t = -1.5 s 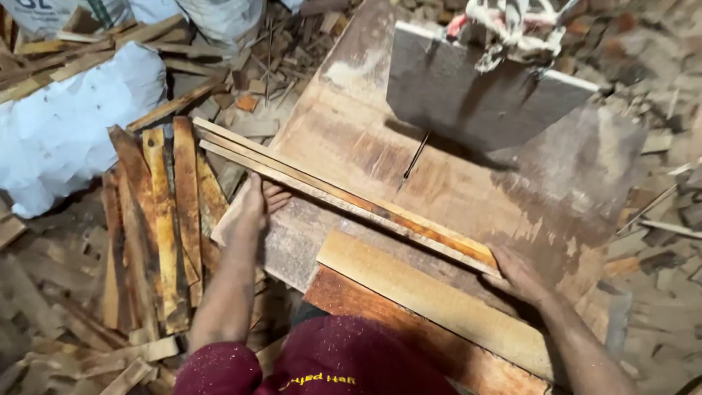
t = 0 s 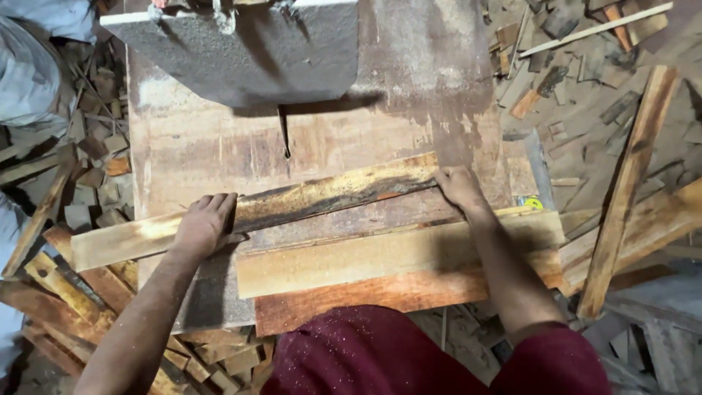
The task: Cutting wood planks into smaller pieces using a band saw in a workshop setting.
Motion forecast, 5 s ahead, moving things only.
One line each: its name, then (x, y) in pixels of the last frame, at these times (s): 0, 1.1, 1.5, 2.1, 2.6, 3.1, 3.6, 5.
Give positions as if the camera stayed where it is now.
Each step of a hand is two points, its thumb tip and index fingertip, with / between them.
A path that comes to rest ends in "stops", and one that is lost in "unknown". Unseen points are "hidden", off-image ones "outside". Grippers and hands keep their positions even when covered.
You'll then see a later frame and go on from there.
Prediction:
stack of long bark-edged planks: (263, 211) (257, 215) (186, 251) (192, 244) (184, 244) (183, 249) (166, 241) (147, 164)
left hand: (243, 246)/(228, 195) (240, 243)/(228, 196) (251, 263)/(236, 209) (243, 254)/(225, 206) (241, 257)/(225, 208) (241, 260)/(215, 214) (232, 252)/(210, 209) (214, 184)/(190, 139)
right hand: (435, 173)/(438, 179) (409, 189)/(425, 166) (348, 214)/(354, 201) (272, 243)/(266, 201) (275, 240)/(269, 201) (277, 254)/(277, 207) (272, 240)/(268, 210) (253, 174)/(250, 136)

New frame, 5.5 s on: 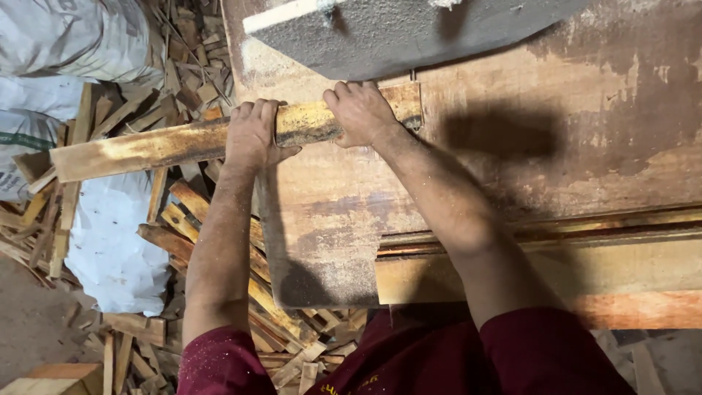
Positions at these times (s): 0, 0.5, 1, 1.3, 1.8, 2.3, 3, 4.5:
stack of long bark-edged planks: (239, 135) (242, 128) (241, 134) (235, 140) (291, 228) (415, 185) (424, 174) (429, 191)
smooth pale plank: (570, 269) (570, 269) (570, 269) (570, 269) (570, 269) (570, 269) (570, 269) (461, 165)
left hand: (298, 152)/(273, 104) (299, 151)/(269, 98) (293, 152)/(263, 95) (294, 157)/(265, 99) (328, 239)/(309, 188) (368, 216)/(355, 173) (371, 207)/(356, 153) (386, 219)/(375, 166)
right hand: (341, 144)/(337, 98) (341, 137)/(339, 90) (342, 132)/(333, 76) (342, 145)/(335, 100) (396, 225)/(391, 188) (574, 191)/(577, 136) (651, 119)/(674, 107) (676, 150)/(689, 148)

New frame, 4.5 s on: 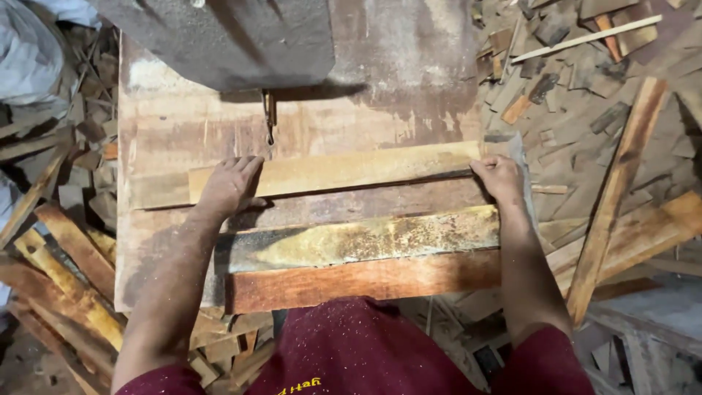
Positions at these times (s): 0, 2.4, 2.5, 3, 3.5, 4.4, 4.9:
stack of long bark-edged planks: (307, 187) (302, 205) (334, 193) (312, 196) (304, 206) (380, 186) (369, 180)
smooth pale plank: (335, 170) (308, 189) (356, 180) (332, 177) (356, 172) (397, 164) (385, 154)
left hand: (267, 207)/(259, 159) (215, 221)/(211, 174) (218, 223)/(207, 181) (220, 214)/(213, 179) (243, 224)/(236, 187) (281, 181)/(273, 147) (289, 196)/(281, 157)
right hand: (472, 164)/(481, 165) (404, 201)/(408, 170) (381, 196)/(388, 159) (336, 203)/(327, 157) unknown

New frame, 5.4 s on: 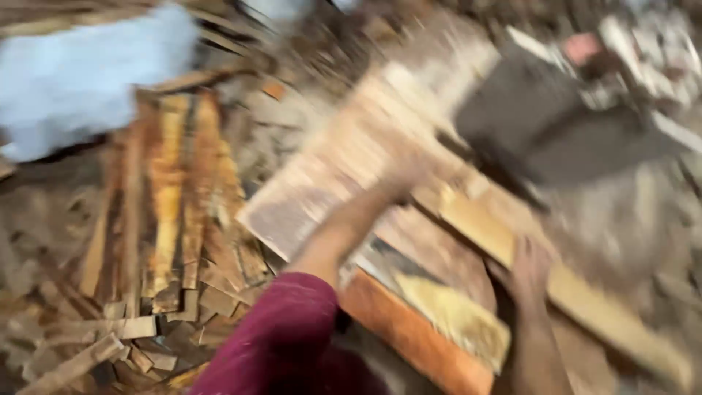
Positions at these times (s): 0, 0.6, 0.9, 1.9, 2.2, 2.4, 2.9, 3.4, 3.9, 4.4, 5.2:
stack of long bark-edged planks: (532, 280) (510, 260) (514, 261) (515, 250) (515, 245) (514, 243) (516, 229) (518, 223) (521, 224) (514, 261) (507, 250)
smooth pale plank: (559, 285) (547, 271) (550, 271) (551, 261) (550, 255) (549, 252) (553, 239) (559, 235) (556, 228) (549, 273) (548, 263)
left hand: (404, 199)/(426, 168) (409, 194)/(429, 163) (410, 193)/(430, 164) (420, 184)/(439, 153) (421, 179)/(441, 148) (421, 178)/(440, 144) (423, 167)/(441, 140) (423, 172)/(445, 138) (422, 174)/(439, 145) (406, 191)/(424, 163) (407, 191)/(422, 164)
right hand: (487, 262)/(516, 233) (488, 258)/(522, 225) (488, 258)/(523, 225) (494, 248)/(531, 215) (495, 243)/(532, 212) (496, 242)/(533, 210) (498, 230)/(535, 200) (505, 215)/(535, 191) (514, 214)/(528, 198) (517, 229)/(521, 230) (489, 251)/(522, 220)

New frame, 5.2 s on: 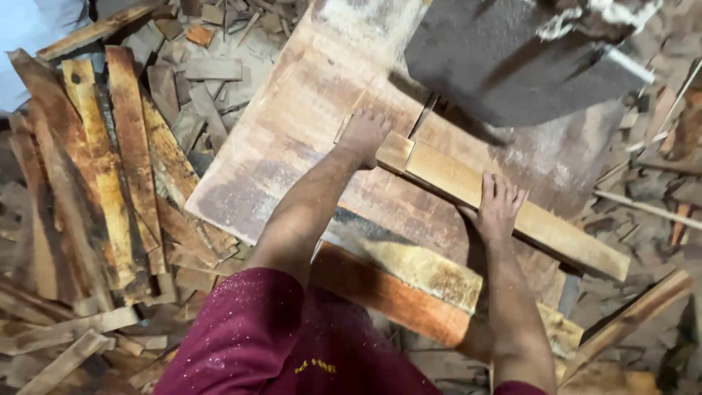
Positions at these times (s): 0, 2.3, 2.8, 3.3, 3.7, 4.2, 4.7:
stack of long bark-edged planks: (474, 206) hidden (420, 220) (426, 210) (375, 267) (358, 269) (363, 291)
smooth pale plank: (513, 213) hidden (408, 241) (414, 238) (364, 286) (346, 303) (370, 294)
stack of short wood offcuts: hidden (238, 233) (168, 224) stops
left hand: (370, 160)/(382, 129) (268, 221)/(234, 194) (257, 241)/(253, 226) (243, 234)/(247, 218) (242, 248)/(258, 217) (280, 260)/(282, 224) (287, 227)/(278, 202)

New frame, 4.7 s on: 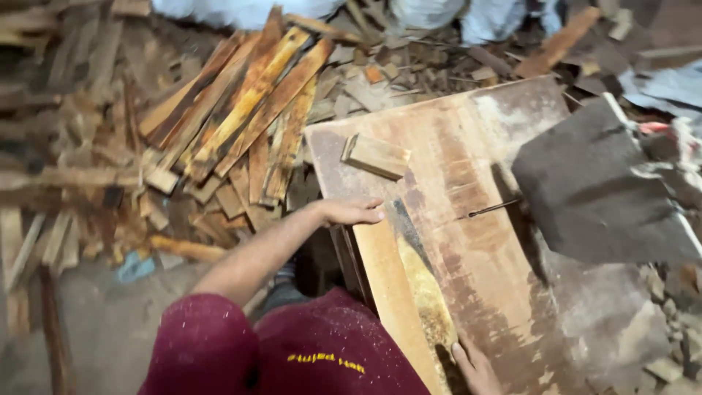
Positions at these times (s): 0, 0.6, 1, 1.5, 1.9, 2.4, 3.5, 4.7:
stack of long bark-edged planks: (384, 313) (385, 304) outside stops
smooth pale plank: (397, 313) (407, 305) (397, 392) stops
stack of short wood offcuts: (376, 157) (376, 157) (375, 156) (424, 194) (447, 241) (453, 235) (481, 223) (491, 218)
left hand: (382, 212)/(380, 198) (380, 197)/(384, 206) (355, 173)/(354, 146) (395, 192)/(413, 176) (414, 238)/(436, 229) (424, 235)/(446, 223) (452, 222)/(474, 212) (467, 213)/(487, 204)
right hand: (459, 344)/(459, 324) (449, 317)/(462, 301) (393, 227)/(410, 205) (429, 282)/(450, 274) (422, 267)/(470, 256) (433, 263)/(468, 246) (457, 252)/(491, 240) (471, 243)/(499, 234)

